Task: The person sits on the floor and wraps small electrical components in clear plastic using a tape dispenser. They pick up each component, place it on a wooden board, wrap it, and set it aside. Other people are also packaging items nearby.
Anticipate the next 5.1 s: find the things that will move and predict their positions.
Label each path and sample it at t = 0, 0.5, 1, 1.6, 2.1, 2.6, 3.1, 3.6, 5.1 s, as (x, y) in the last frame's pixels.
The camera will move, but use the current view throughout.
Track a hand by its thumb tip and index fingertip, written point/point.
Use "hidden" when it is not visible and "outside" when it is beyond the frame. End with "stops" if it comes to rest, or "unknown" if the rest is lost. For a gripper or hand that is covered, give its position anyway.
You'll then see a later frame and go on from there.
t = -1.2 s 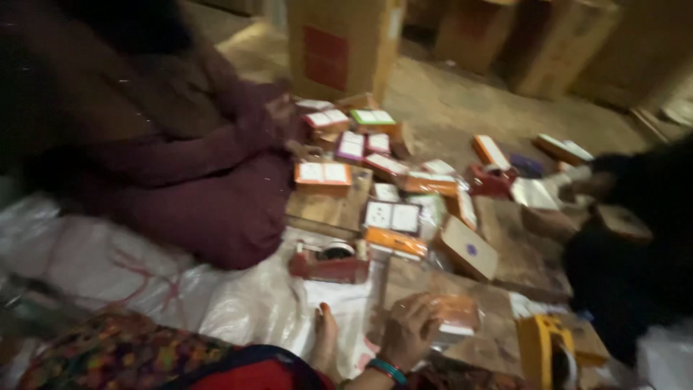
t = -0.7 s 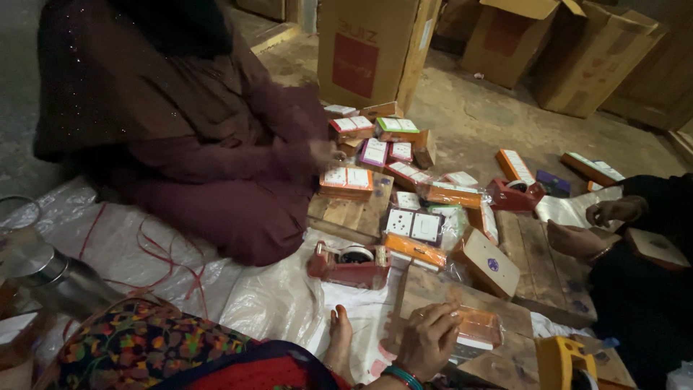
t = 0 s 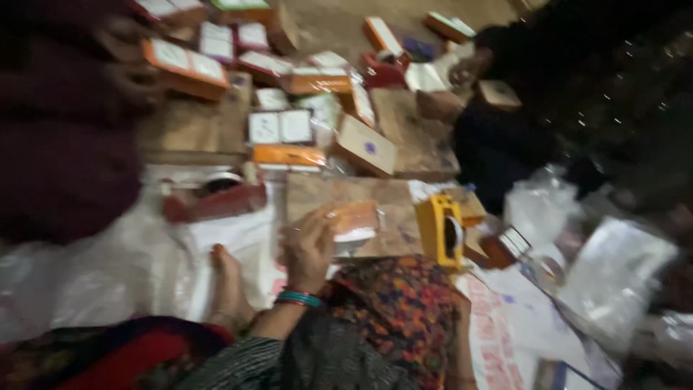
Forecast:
orange switch box in clear plastic wrap: (349, 223) (349, 228) (353, 226) (372, 229) (351, 235) (346, 224) (352, 225) (342, 224) hidden
left hand: (330, 226)/(330, 215) (332, 225)/(302, 190) (338, 225)/(332, 193) (363, 238)/(343, 204) (346, 208)/(340, 208) (335, 231)/(330, 203) (348, 235)/(339, 208) (321, 214)/(325, 202) (326, 211)/(305, 183)
right hand: (463, 282)/(463, 284) (368, 214)/(368, 211) (349, 214)/(367, 182) (359, 234)/(389, 209) (342, 250)/(374, 194) (351, 215)/(366, 172) (483, 230)/(486, 229) (462, 253)/(459, 254) (338, 212)/(336, 207)

